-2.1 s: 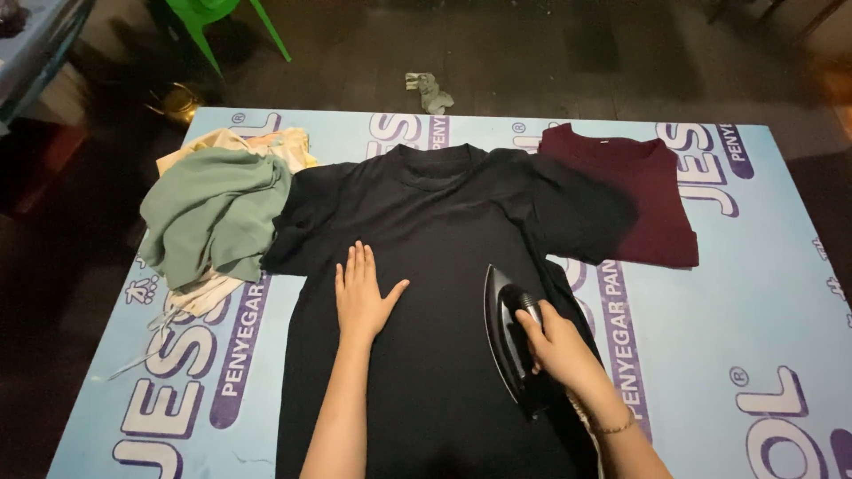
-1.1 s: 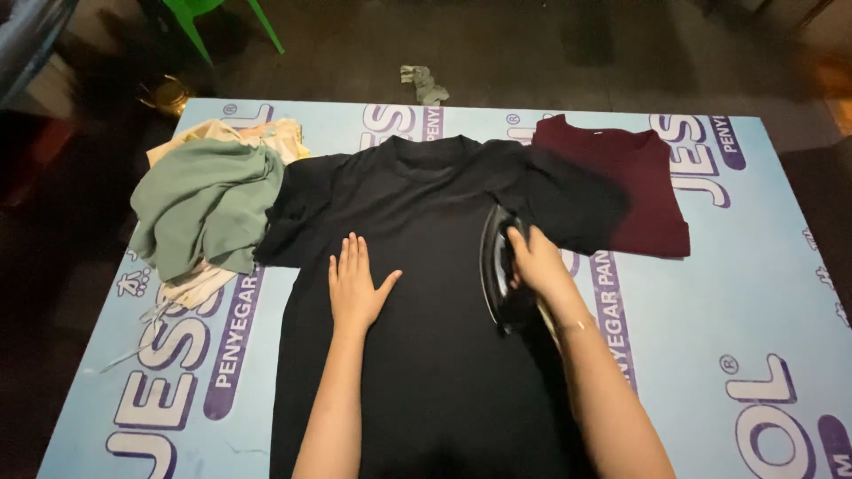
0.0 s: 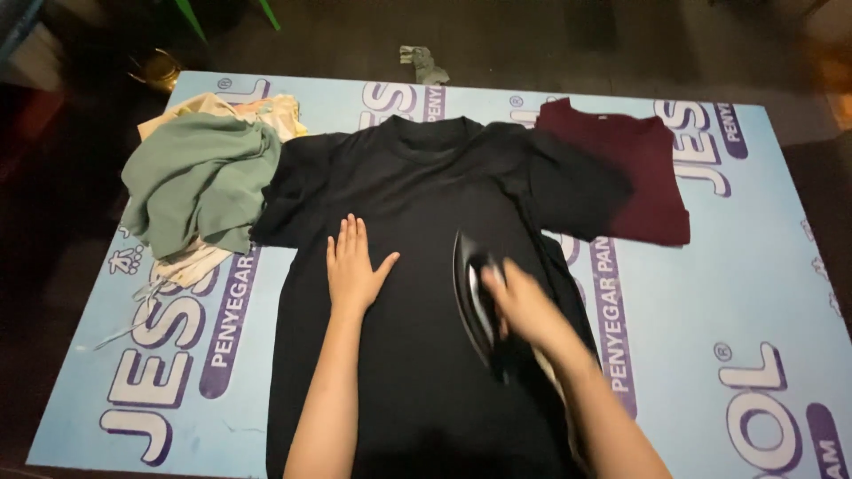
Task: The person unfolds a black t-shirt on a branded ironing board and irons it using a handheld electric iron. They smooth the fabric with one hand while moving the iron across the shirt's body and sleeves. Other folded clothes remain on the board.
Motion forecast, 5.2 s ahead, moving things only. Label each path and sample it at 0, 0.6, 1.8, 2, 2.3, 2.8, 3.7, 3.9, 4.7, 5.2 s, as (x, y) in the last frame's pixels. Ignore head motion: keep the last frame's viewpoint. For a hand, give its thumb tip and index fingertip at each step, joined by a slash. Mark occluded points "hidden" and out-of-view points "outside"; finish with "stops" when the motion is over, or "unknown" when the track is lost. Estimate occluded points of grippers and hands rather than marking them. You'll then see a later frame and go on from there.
black electric iron: (482, 302) (453, 246) (407, 239) (402, 239) (393, 277) (406, 271) (430, 302) (426, 282) (411, 281) (411, 260)
left hand: (398, 253)/(360, 222) (398, 253)/(364, 222) (350, 235)/(330, 216) (339, 234)/(321, 215) (333, 237)/(315, 218) (337, 234)/(319, 216) (346, 233)/(337, 215) (344, 232)/(342, 216) (330, 237)/(334, 220) (330, 235)/(334, 219)
right hand: (482, 280)/(489, 286) (446, 213)/(458, 221) (388, 206)/(409, 205) (391, 207)/(405, 216) (383, 251)/(398, 241) (398, 241)/(413, 239) (418, 275)/(440, 263) (412, 255)/(432, 251) (396, 256)/(414, 256) (403, 227)/(422, 229)

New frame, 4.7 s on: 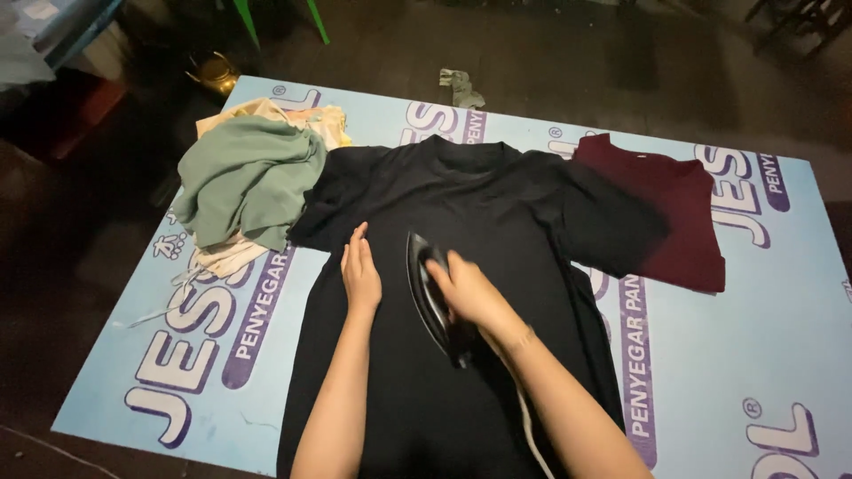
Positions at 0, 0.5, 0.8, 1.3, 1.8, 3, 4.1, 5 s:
black electric iron: (435, 297) (437, 276) (446, 321) (456, 275) (440, 320) (382, 357) (412, 442) (535, 396)
left hand: (360, 244)/(365, 228) (361, 243)/(365, 227) (359, 244)/(365, 228) (356, 241)/(361, 228) (316, 241)/(334, 225) (336, 260)/(328, 247) (329, 257)/(327, 251) (456, 281)/(447, 250)
right hand: (424, 270)/(441, 272) (433, 242)/(450, 247) (439, 300)/(456, 298) (449, 246)/(461, 261) (431, 295)/(449, 290) (368, 350)/(390, 342) (407, 468)/(423, 449) (531, 379)/(551, 368)

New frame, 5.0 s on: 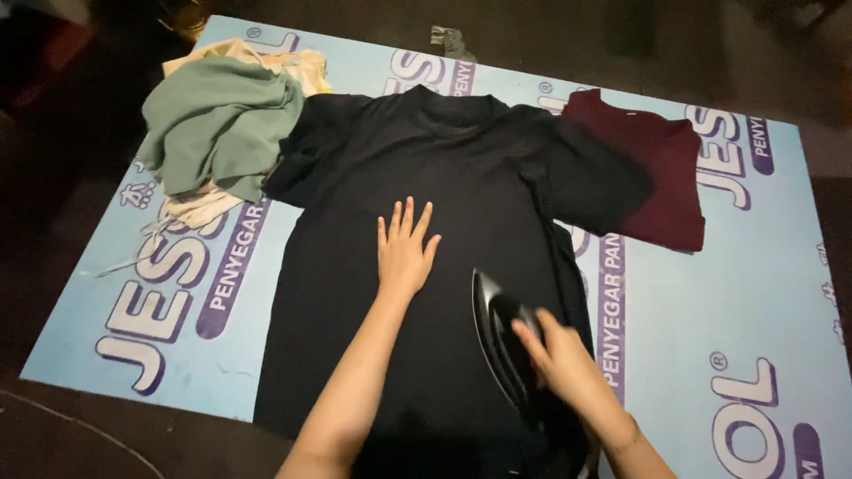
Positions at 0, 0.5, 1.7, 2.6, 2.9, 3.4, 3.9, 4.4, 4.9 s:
black electric iron: (511, 346) (526, 329) (497, 236) (491, 215) (495, 268) (489, 253) (484, 246) (494, 292) (490, 236)
left hand: (438, 236)/(429, 204) (441, 241)/(429, 207) (453, 247)/(433, 211) (451, 245)/(432, 212) (441, 240)/(426, 210) (433, 239)/(423, 210) stops
right hand: (507, 329)/(528, 320) (537, 309)/(549, 329) (498, 200)/(504, 214) (492, 185)/(490, 194) (489, 249)/(491, 255) (493, 228)/(491, 234) (486, 219)/(482, 226) (499, 270)/(494, 279) (487, 212)/(486, 227)

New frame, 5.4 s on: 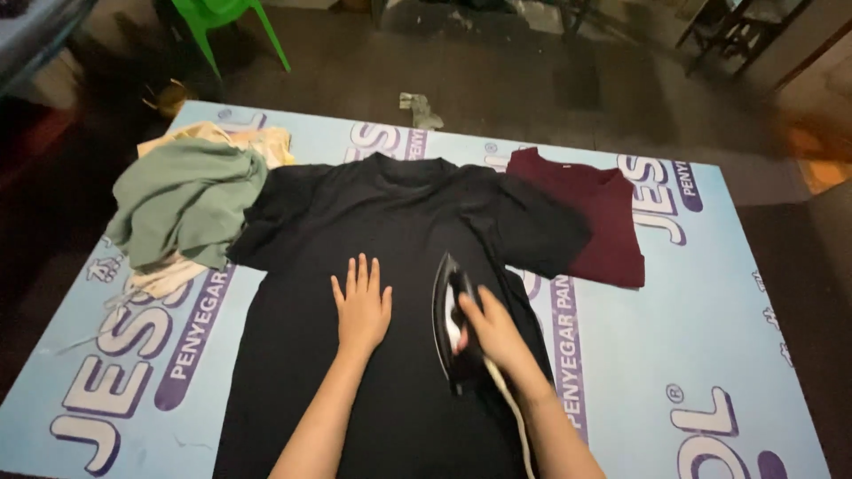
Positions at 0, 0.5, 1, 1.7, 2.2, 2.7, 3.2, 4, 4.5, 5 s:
black electric iron: (455, 321) (458, 347) (448, 302) (439, 304) (433, 301) (426, 341) (408, 284) (395, 273) (393, 293) (404, 339)
left hand: (390, 288)/(377, 262) (389, 288)/(376, 262) (390, 288)/(377, 262) (390, 291)/(378, 265) (388, 289)/(378, 264) (373, 277)/(366, 255) (359, 275)/(354, 252) (357, 273)/(351, 250) stops
right hand: (461, 299)/(459, 306) (465, 330)/(460, 337) (449, 275)/(447, 287) (441, 276)/(441, 287) (439, 275)/(436, 283) (435, 320)/(437, 333) (411, 256)/(412, 267) (396, 245)/(399, 251) (386, 271)/(398, 268) (402, 319)/(402, 325)

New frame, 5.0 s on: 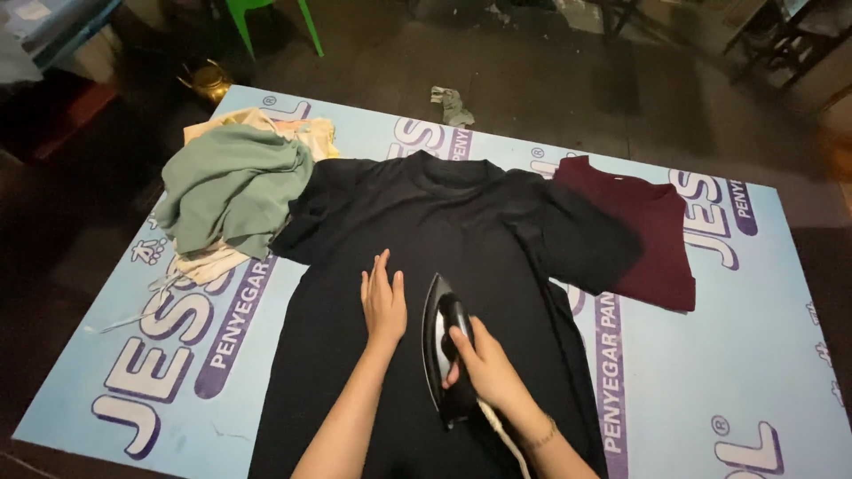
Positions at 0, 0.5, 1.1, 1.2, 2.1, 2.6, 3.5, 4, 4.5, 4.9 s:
black electric iron: (447, 349) (470, 340) (486, 286) (493, 327) (516, 353) (507, 277) (484, 279) (478, 287) (492, 377) (498, 302)
left hand: (399, 272)/(387, 251) (410, 279)/(393, 251) (420, 287)/(407, 260) (422, 287)/(407, 260) (422, 290)/(406, 260) (424, 290)/(410, 263) stops
right hand: (447, 329)/(444, 333) (468, 319)/(478, 312) (491, 258)/(486, 271) (499, 306)/(495, 309) (528, 335)/(523, 341) (514, 244)/(508, 256) (494, 248)/(489, 256) (486, 259)/(482, 261) (506, 362)/(504, 371) (510, 275)/(503, 275)

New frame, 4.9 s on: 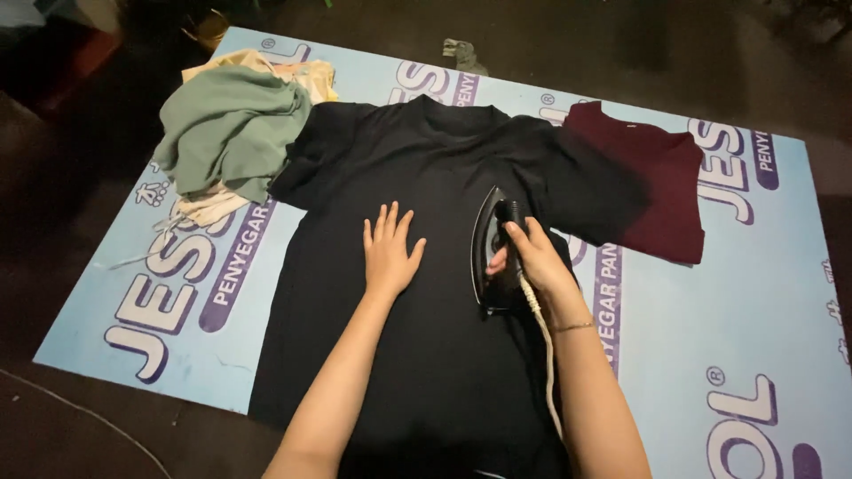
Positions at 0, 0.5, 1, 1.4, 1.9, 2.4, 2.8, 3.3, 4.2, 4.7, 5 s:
black electric iron: (497, 250) (494, 298) (463, 294) (457, 230) (458, 244) (488, 284) (507, 233) (480, 323) (431, 276) (430, 287) (419, 269)
left hand: (423, 240)/(411, 214) (424, 242)/(412, 215) (413, 235)/(410, 214) (410, 235)/(407, 212) (408, 235)/(405, 212) (417, 240)/(408, 217) (418, 239)/(409, 217) (403, 236)/(407, 215) (351, 228)/(343, 201) stops
right hand: (509, 222)/(503, 224) (507, 275)/(496, 274) (470, 270)/(464, 272) (460, 196)/(456, 203) (467, 212)/(460, 220) (498, 259)/(490, 263) (516, 198)/(510, 208) (497, 306)/(492, 316) (440, 253)/(433, 256) (440, 266)/(437, 261) (424, 240)/(418, 242)

